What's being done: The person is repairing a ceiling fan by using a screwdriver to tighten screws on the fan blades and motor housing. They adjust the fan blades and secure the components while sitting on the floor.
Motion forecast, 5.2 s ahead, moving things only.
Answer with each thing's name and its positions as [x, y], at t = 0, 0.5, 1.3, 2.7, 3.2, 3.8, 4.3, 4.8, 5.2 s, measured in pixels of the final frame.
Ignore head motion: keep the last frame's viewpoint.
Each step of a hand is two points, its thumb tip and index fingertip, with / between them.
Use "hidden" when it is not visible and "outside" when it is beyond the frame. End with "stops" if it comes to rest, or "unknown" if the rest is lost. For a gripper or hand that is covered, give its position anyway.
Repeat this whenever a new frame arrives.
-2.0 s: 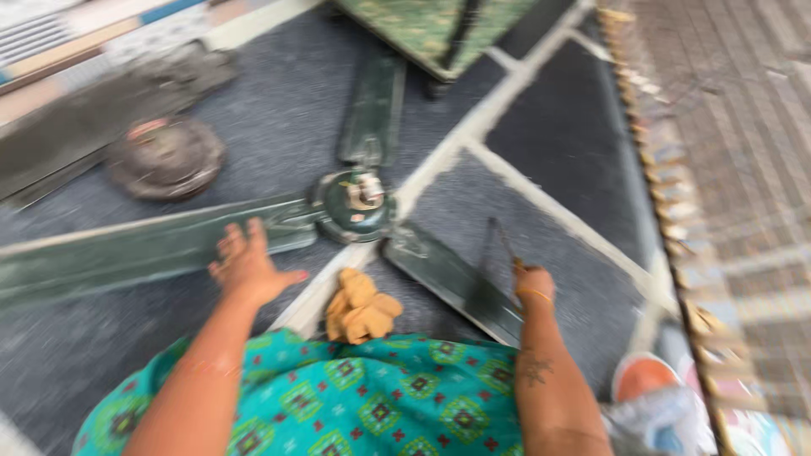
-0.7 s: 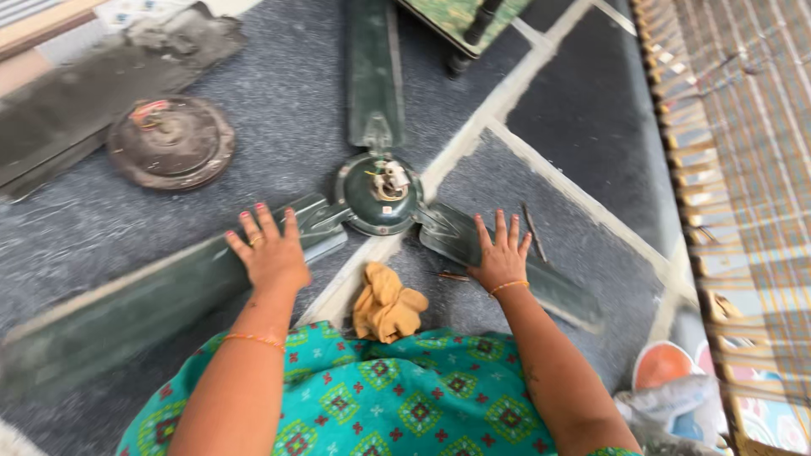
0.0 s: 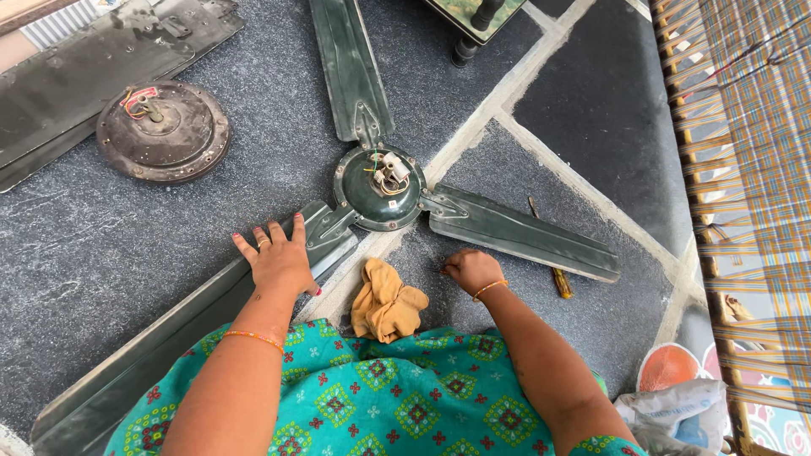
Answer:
green three-blade ceiling fan: [379, 187] [380, 189] [378, 190] [360, 193] [343, 195] [328, 192] stops
left hand: [316, 297]/[296, 214] [312, 296]/[294, 213] [400, 316]/[400, 239] [304, 274]/[277, 212] [308, 277]/[286, 214] [310, 268]/[291, 212] stops
right hand: [448, 268]/[448, 266] [449, 268]/[448, 264] [449, 265]/[447, 262] [443, 267]/[444, 264] [429, 262]/[432, 258] [349, 219]/[349, 214] [346, 222]/[346, 217] [358, 220]/[364, 213] [356, 213]/[355, 205]

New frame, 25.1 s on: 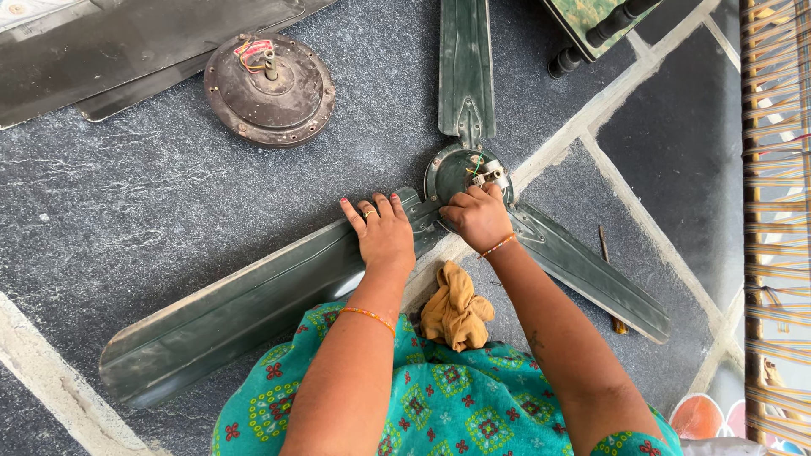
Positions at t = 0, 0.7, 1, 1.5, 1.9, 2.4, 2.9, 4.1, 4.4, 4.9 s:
green three-blade ceiling fan: [468, 184] [469, 183] [463, 188] [461, 189] [458, 200] [461, 193] [463, 201] [457, 192] stops
yellow-handled screwdriver: [612, 279] [612, 279] [612, 279] [612, 279] [596, 289] [633, 267] [677, 239] [485, 205] stops
left hand: [395, 235]/[389, 194] [395, 237]/[389, 193] [389, 219]/[384, 192] [393, 268]/[380, 191] [381, 267]/[373, 184] [381, 273]/[373, 189] [383, 268]/[381, 187] [387, 233]/[392, 182] stops
right hand: [452, 217]/[445, 214] [446, 219]/[446, 215] [441, 223]/[439, 218] [632, 273]/[637, 267] [609, 293]/[615, 294] [630, 276]/[635, 281] [662, 256]/[670, 253] [503, 209]/[502, 203] [506, 206]/[503, 202] [506, 203]/[505, 201]

